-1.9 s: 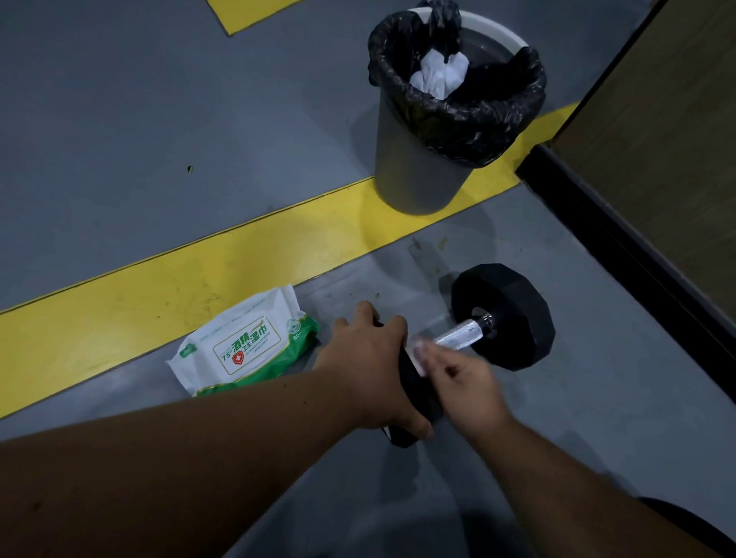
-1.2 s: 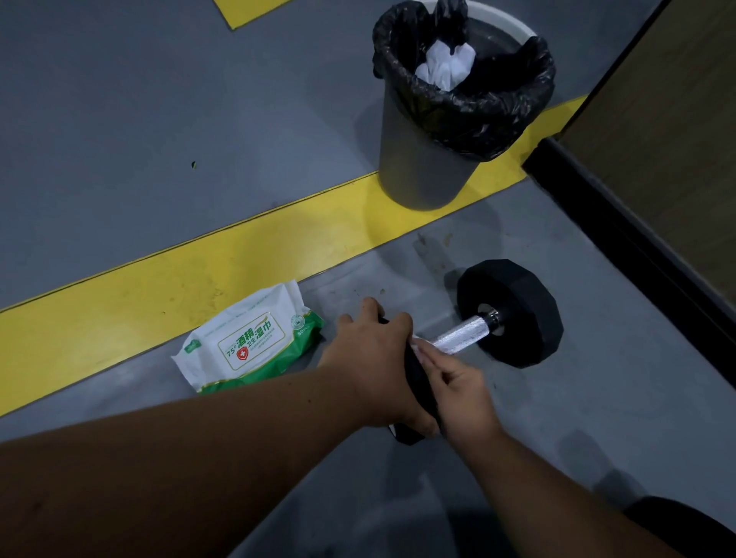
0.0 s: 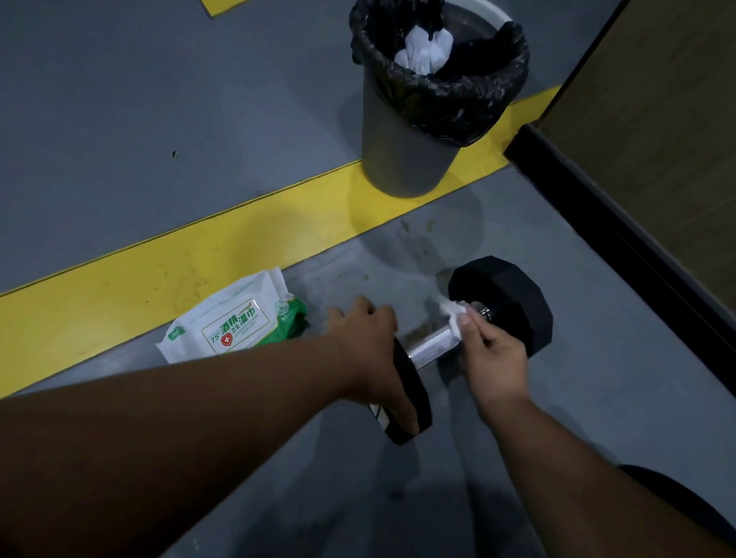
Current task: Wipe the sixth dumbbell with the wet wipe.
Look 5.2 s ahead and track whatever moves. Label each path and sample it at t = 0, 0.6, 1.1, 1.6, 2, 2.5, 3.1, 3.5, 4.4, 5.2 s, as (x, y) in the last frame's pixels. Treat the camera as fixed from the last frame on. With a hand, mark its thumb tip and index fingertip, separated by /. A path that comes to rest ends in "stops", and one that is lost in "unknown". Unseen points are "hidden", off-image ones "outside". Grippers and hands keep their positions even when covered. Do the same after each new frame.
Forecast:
black dumbbell with chrome handle: (437, 343) (444, 346) (448, 345) (445, 349) (444, 351) (450, 366) (455, 361) (467, 376) (460, 381) (461, 383)
white wet wipe: (455, 316) (411, 350) (416, 356) (462, 315) (456, 322) (468, 330) (418, 361) (434, 378) (466, 353) (477, 341)
left hand: (419, 429)/(395, 333) (427, 447)/(406, 347) (426, 447)/(407, 348) (429, 450)/(406, 348) (428, 449)/(405, 346) (444, 473)/(414, 369) (438, 458)/(403, 363) (457, 466)/(429, 372) (458, 481)/(429, 380) (461, 480)/(432, 382)
right hand: (460, 316)/(458, 304) (416, 356)/(409, 342) (424, 351)/(415, 338) (467, 326)/(462, 315) (460, 329)/(460, 319) (478, 341)/(473, 326) (423, 375)/(416, 357) (436, 380)/(427, 367) (470, 365)/(471, 351) (493, 349)/(483, 339)

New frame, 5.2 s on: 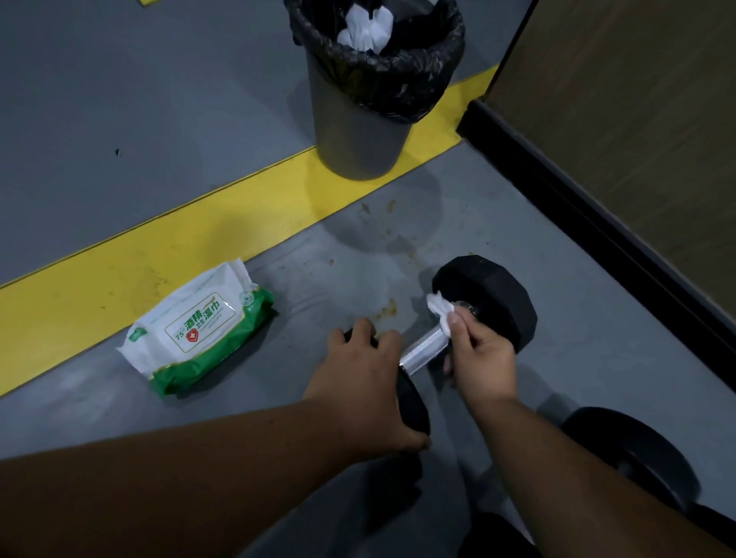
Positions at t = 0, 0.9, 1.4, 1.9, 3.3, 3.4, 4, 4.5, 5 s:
black dumbbell with chrome handle: (425, 349) (429, 349) (443, 368) (453, 371) (462, 375) (462, 375) (463, 375) (466, 381) (484, 407)
white wet wipe: (440, 309) (436, 317) (447, 341) (414, 379) (473, 340) (453, 353) (474, 340) (479, 348) (489, 367)
left hand: (431, 438)/(399, 351) (416, 412)/(375, 319) (454, 463)/(405, 363) (444, 459)/(402, 375) (446, 457)/(405, 379) (446, 456)/(406, 378) (447, 458)/(405, 380) (455, 473)/(410, 391) (466, 501)/(437, 428)
right hand: (456, 315)/(447, 308) (448, 325)/(443, 313) (456, 351)/(451, 337) (420, 385)/(415, 373) (470, 347)/(465, 321) (436, 367)/(426, 344) (473, 344)/(469, 320) (477, 352)/(473, 330) (482, 377)/(472, 357)

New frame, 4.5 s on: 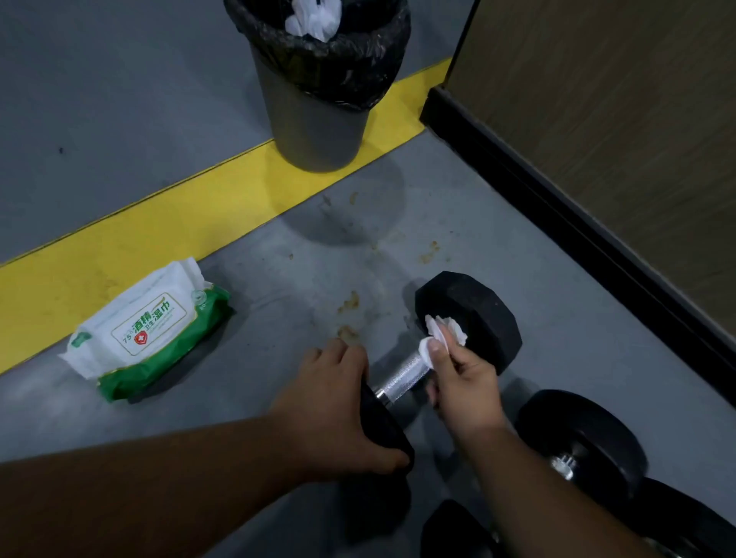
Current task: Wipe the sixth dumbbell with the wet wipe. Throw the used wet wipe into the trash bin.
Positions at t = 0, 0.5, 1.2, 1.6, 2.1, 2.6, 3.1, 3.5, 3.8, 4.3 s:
black dumbbell with chrome handle: (408, 372) (427, 396) (429, 396) (428, 397) (432, 397) (442, 415) (445, 418) (431, 434) hidden hidden
white wet wipe: (439, 337) (449, 355) (438, 358) (436, 363) (444, 356) (457, 373) (470, 374) (452, 330) outside outside
left hand: (403, 465)/(362, 384) (414, 492)/(390, 420) (413, 497)/(389, 420) (414, 471)/(389, 417) (396, 465)/(375, 403) (426, 503)/(386, 420) (438, 522)/(398, 425) (410, 352)/(429, 281) (389, 19)/outside outside
right hand: (434, 342)/(430, 320) (438, 366)/(428, 346) (433, 365)/(422, 352) (432, 375)/(420, 359) (437, 360)/(428, 344) (448, 377)/(444, 356) (455, 383)/(450, 364) (430, 345)/(425, 318) outside outside

